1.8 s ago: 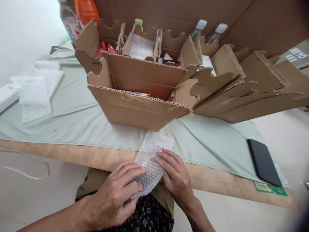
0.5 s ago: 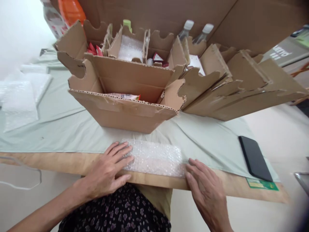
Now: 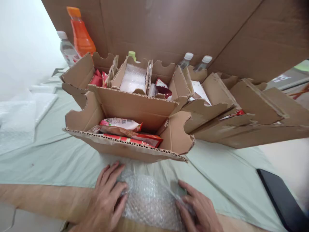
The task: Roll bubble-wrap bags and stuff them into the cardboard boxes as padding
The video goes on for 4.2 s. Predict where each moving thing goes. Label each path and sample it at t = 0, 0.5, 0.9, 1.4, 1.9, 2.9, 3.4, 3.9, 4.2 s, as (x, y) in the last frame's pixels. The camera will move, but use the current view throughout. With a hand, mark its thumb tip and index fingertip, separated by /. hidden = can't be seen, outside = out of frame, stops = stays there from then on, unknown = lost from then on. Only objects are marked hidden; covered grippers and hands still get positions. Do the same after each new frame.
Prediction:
clear bubble-wrap bag: (151, 201) (158, 209) (168, 223) outside (193, 207) (194, 196) (192, 205) (194, 217) (190, 207)
left hand: (120, 190)/(127, 189) (119, 193)/(120, 168) (120, 204)/(123, 181) outside/(165, 228) (162, 196)/(187, 192) (180, 211)/(189, 205) (179, 218)/(187, 218) (178, 224)/(191, 220) (177, 202)/(179, 193)

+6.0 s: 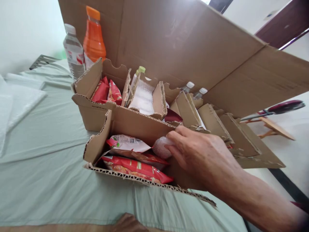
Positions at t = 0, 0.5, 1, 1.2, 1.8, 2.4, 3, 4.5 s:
clear bubble-wrap bag: (163, 147) (156, 147) (158, 152) (158, 152) (150, 169) (112, 180) (47, 155) hidden
open cardboard box with red and pink snack packets: (142, 161) (142, 161) (142, 161) (142, 161) (120, 214) (64, 214) outside (66, 89)
right hand: (171, 145)/(174, 151) (167, 150)/(165, 156) (217, 164)/(202, 153) (199, 192)/(196, 176) outside/(161, 223) outside/(123, 220) outside/(35, 222) (75, 171)/(65, 167)

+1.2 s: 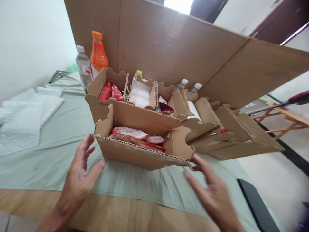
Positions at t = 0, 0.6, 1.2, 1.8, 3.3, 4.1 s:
clear bubble-wrap bag: (154, 139) (147, 151) (117, 159) (70, 139) hidden hidden
open cardboard box with red and pink snack packets: (142, 141) (121, 172) (85, 169) (43, 129) (80, 94) (79, 94)
left hand: (104, 156)/(93, 135) (95, 204)/(86, 172) (43, 173)/(41, 152) outside/(22, 116) (84, 131)/(68, 113) (86, 133)/(77, 115)
right hand: (187, 165)/(186, 154) (153, 205)/(156, 188) (111, 225)/(126, 184) (72, 196)/(64, 187) (89, 157)/(81, 153) (85, 160)/(79, 157)

